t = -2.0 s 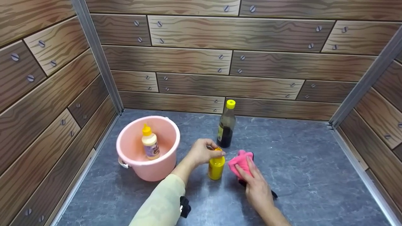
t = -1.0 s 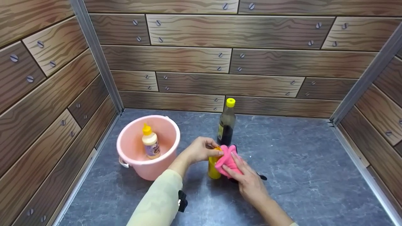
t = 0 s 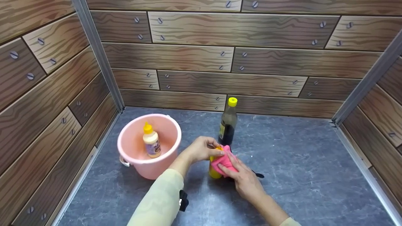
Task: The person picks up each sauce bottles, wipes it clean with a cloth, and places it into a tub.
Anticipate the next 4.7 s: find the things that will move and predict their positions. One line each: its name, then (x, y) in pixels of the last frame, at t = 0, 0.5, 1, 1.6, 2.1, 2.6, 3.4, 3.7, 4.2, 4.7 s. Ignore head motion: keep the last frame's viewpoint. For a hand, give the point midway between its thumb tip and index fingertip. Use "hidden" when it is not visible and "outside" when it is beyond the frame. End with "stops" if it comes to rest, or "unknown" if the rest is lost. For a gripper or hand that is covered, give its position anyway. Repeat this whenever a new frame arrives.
pink cloth with black trim: (224, 162) (224, 163) (225, 164) (226, 167) (228, 173) (229, 174) (245, 169) (258, 168) (264, 167) (264, 167)
right hand: (232, 172) (232, 173) (232, 174) (232, 178) (233, 182) (233, 184) (248, 180) (257, 174) (261, 174) (262, 174)

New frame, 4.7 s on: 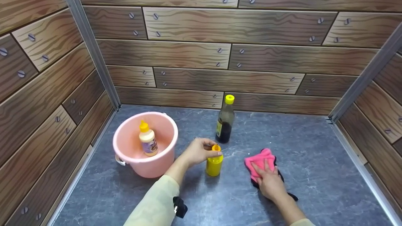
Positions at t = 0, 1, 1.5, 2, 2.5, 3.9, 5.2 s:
yellow squeeze bottle: (214, 163) (216, 153) (201, 135) (178, 121) (159, 117) (162, 137) (163, 141)
left hand: (226, 152) (223, 140) (204, 122) (177, 108) (160, 104) (168, 124) (173, 132)

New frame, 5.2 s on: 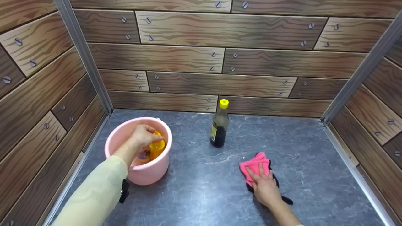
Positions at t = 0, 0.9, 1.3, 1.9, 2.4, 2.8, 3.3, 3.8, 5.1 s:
dark sauce bottle with yellow cap: (220, 126) (220, 126) (220, 126) (220, 126) (220, 126) (220, 126) (220, 135) (213, 146) (208, 153)
left hand: (167, 138) (178, 102) (215, 101) (229, 107) (232, 108) (231, 110) (230, 118) (223, 128) (222, 132)

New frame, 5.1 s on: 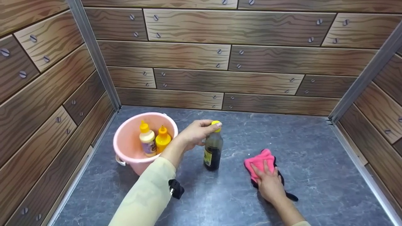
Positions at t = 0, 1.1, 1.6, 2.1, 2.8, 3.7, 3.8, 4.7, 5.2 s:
pink cloth with black trim: (261, 165) (256, 156) (234, 143) (222, 139) (219, 138) (219, 146) (219, 147) (220, 159) (219, 161)
right hand: (258, 172) (261, 164) (240, 155) (227, 151) (220, 149) (221, 160) (221, 161) (219, 173) (218, 174)

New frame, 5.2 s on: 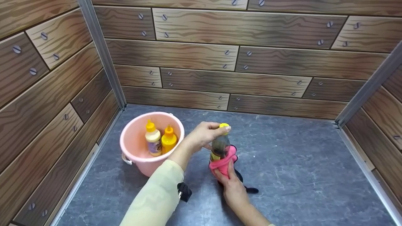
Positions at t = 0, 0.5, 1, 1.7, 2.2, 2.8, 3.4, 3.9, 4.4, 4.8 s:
pink cloth with black trim: (224, 163) (224, 165) (224, 167) (245, 163) (249, 160) (246, 153) (234, 141) (229, 139) stops
right hand: (223, 175) (224, 179) (225, 181) (249, 174) (252, 171) (249, 166) (239, 155) (232, 152) stops

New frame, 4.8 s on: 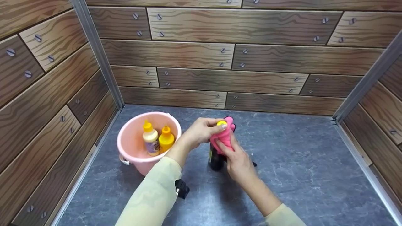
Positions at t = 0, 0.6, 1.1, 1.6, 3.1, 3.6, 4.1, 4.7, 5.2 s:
pink cloth with black trim: (224, 136) (223, 138) (223, 139) (223, 142) (225, 149) (225, 155) (225, 157) (224, 159) (225, 161)
right hand: (227, 149) (227, 151) (227, 153) (226, 156) (227, 165) (227, 169) (226, 171) (226, 173) (226, 177)

